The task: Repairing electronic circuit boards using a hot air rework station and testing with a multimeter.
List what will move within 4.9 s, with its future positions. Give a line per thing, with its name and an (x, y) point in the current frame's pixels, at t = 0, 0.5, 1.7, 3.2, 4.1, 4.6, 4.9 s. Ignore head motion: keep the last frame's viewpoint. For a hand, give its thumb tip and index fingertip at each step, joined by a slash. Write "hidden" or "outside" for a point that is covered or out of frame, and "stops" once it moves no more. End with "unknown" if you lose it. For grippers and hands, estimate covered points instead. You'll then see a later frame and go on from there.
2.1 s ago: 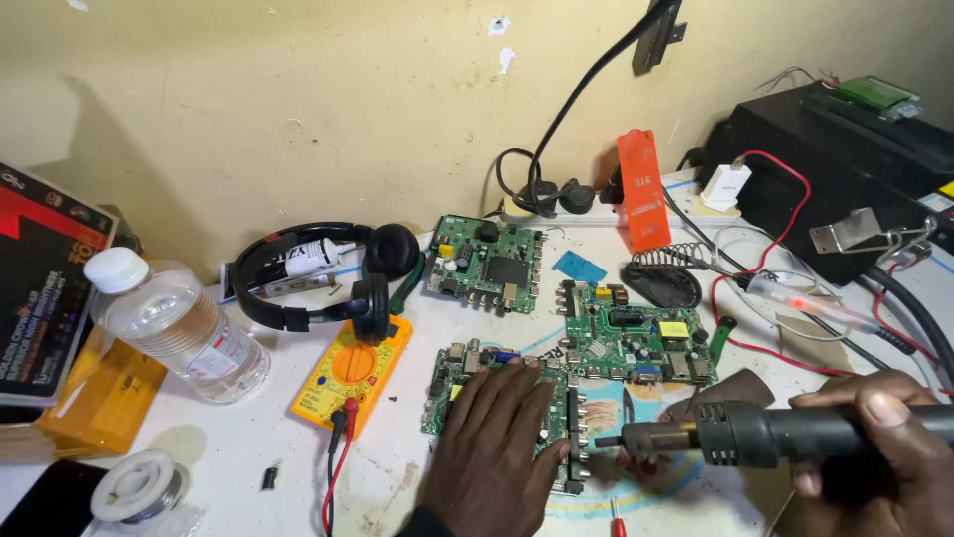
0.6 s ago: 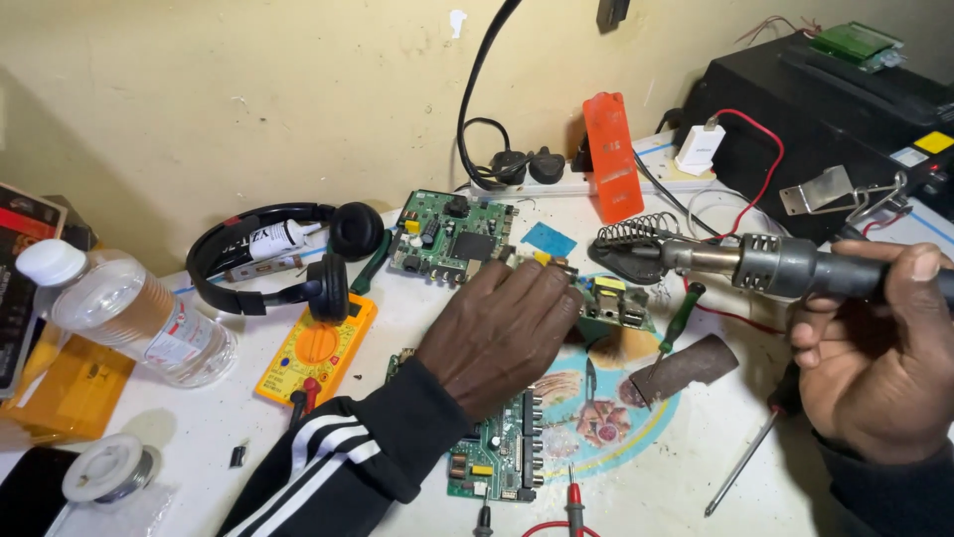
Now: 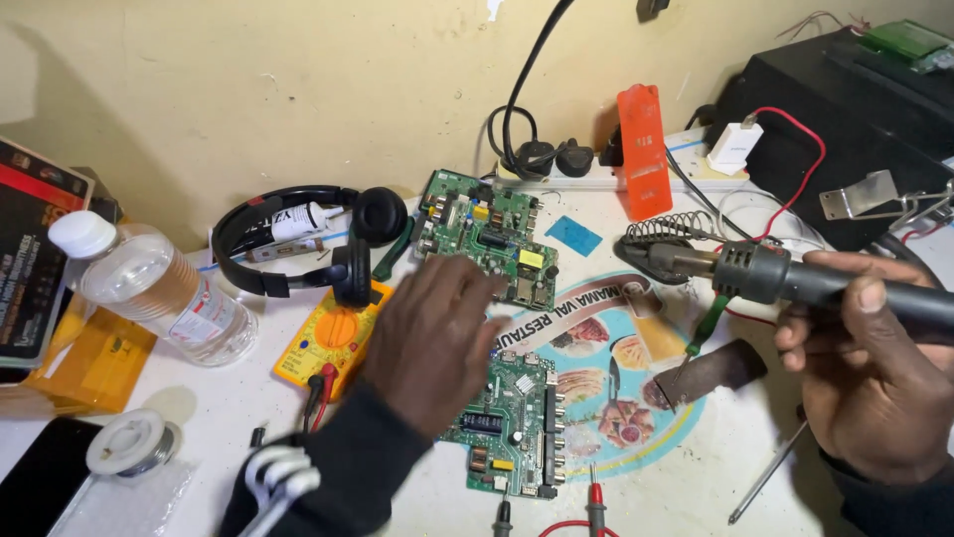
black hot air gun: (805, 283) (797, 291) (780, 336) (805, 323) (728, 276) (686, 306) (692, 308)
green circuit board with yellow transformer: (492, 422) (498, 404) (511, 391) (468, 365) (532, 415) stops
left hand: (500, 317)/(503, 285) (575, 492)/(544, 407) (555, 455)/(515, 379) (422, 336)/(432, 305) (588, 508)/(542, 414) (542, 422)/(522, 396) (539, 422)/(526, 403)
right hand: (865, 280)/(828, 266) (876, 280)/(817, 278) (838, 307)/(803, 322) (923, 300)/(820, 308) (729, 242)/(728, 262) (655, 285)/(663, 300) (662, 283)/(684, 306)

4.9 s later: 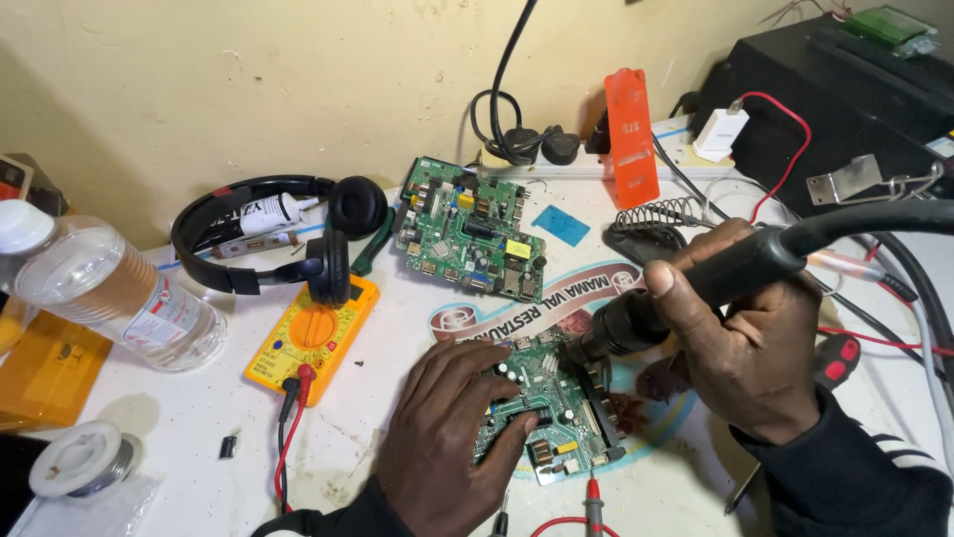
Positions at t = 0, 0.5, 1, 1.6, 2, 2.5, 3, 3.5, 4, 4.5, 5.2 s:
black hot air gun: (689, 292) (685, 291) (693, 289) (688, 361) (715, 434) (714, 433) (698, 419) (693, 419) (692, 423) (690, 422) (690, 414)
green circuit board with yellow transformer: (528, 412) (527, 411) (527, 408) (514, 401) (506, 397) stops
left hand: (530, 416)/(516, 396) (528, 413)/(517, 413) (529, 420)/(528, 398) (680, 330)/(680, 317) (791, 350)/(727, 390) (760, 395)/(744, 402) (738, 392)/(739, 394) (734, 399)/(735, 391) (737, 407)/(734, 396) (743, 408)/(738, 396) (729, 355)/(726, 378)
right hand: (658, 266)/(680, 290) (649, 269)/(668, 288) (664, 260)/(686, 283) (658, 391)/(697, 299) outside outside outside outside outside outside outside

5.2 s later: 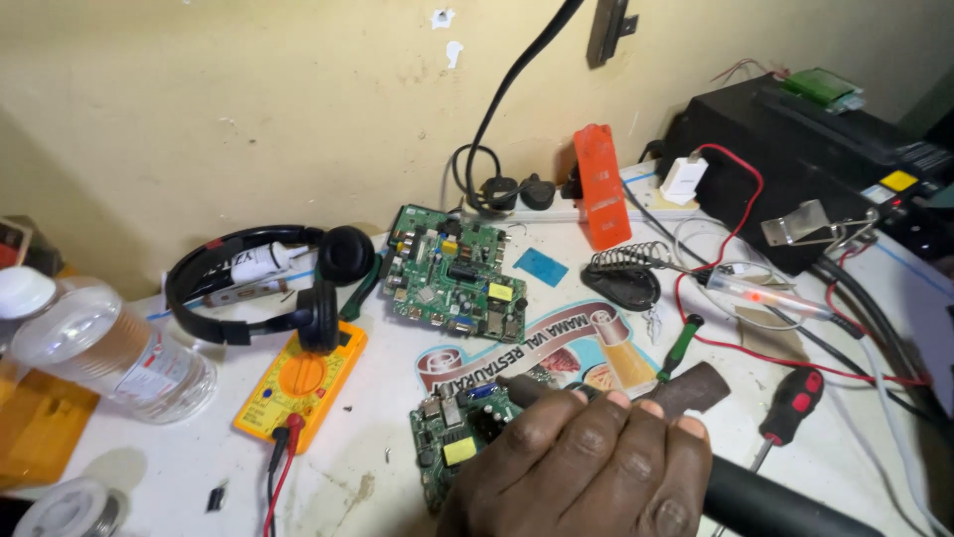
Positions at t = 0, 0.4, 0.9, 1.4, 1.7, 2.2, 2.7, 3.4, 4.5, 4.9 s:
black hot air gun: (656, 465) (609, 404) (603, 333) (678, 341) (665, 340) (675, 319) (684, 309) (680, 303) stops
left hand: (688, 408)/(687, 429) (616, 409)/(612, 360) (573, 385)/(545, 336) (505, 481)/(487, 411) (490, 474)/(490, 415) (540, 479)/(539, 458) (680, 518)/(687, 439) (640, 501)/(606, 439) outside/(634, 497) (654, 483)/(636, 495)
right hand: (929, 233)/(942, 221) (693, 332)/(681, 253) (638, 323)/(610, 295) (686, 303)/(688, 311) (679, 301)/(678, 310) (687, 282)/(671, 301) (705, 272)/(686, 285) (705, 268)/(692, 284) stops

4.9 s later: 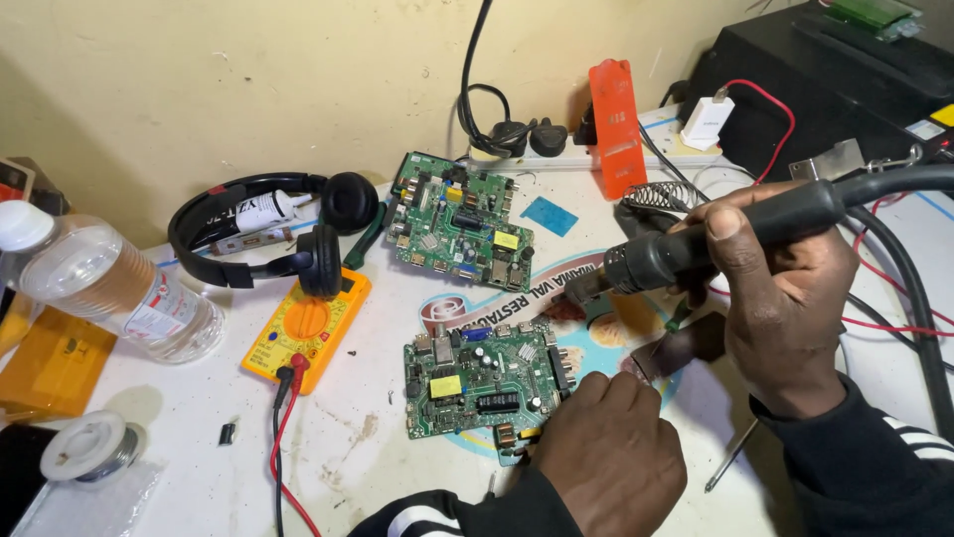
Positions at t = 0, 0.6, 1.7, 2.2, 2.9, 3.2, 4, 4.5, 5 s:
black hot air gun: (692, 249) (671, 266) (662, 293) (633, 303) (592, 228) (574, 221) (609, 285) (619, 283) (614, 279)
metal tweezers: hidden hidden (480, 396) (466, 377) (477, 372) (492, 370) (494, 371) (498, 366) (499, 365)
left hand: (658, 434)/(640, 446) (634, 505)/(627, 474) (489, 391)/(495, 378) (469, 376)/(471, 360) (474, 370)/(482, 351) (482, 383)/(489, 358) (479, 383)/(492, 357) stops
right hand: (721, 210)/(707, 226) (691, 229)/(681, 241) (683, 259)/(679, 264) (649, 280)/(650, 271) (579, 173)/(596, 213) (555, 171)/(575, 196) (613, 255)/(620, 262) (622, 254)/(627, 261) (618, 248)/(624, 259)

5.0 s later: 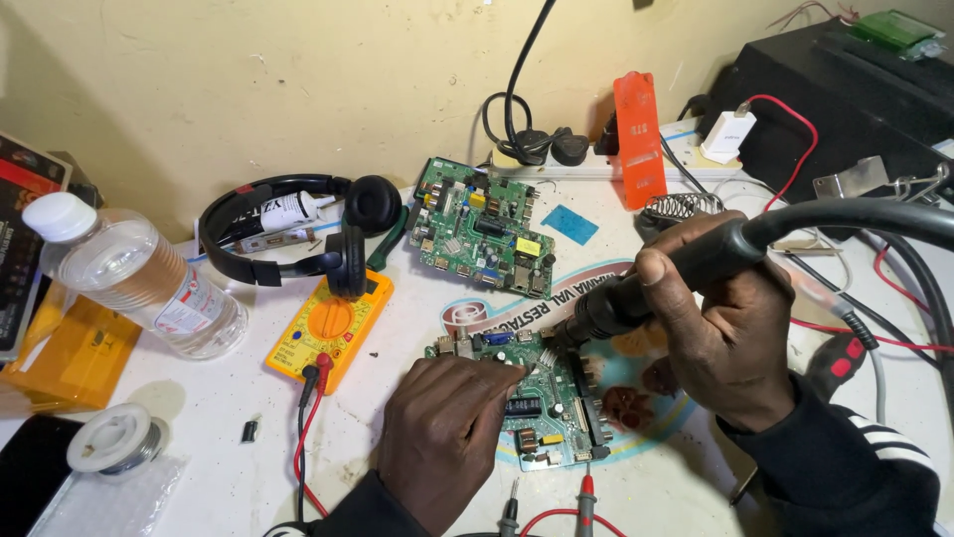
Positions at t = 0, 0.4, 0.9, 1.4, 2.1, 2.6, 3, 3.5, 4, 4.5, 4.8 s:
black hot air gun: (650, 288) (640, 297) (644, 302) (652, 292) (658, 273) (642, 295) (652, 300) (637, 307) (647, 304) (650, 292) (640, 297)
right hand: (656, 258)/(660, 269) (645, 271)/(649, 275) (649, 272)/(647, 280) (658, 259)/(667, 267) (672, 234)/(672, 246) (657, 263)/(652, 269) (661, 268)/(661, 275) (644, 273)/(643, 284) (656, 269)/(658, 277) (657, 258)/(659, 268) (653, 265)/(652, 271)

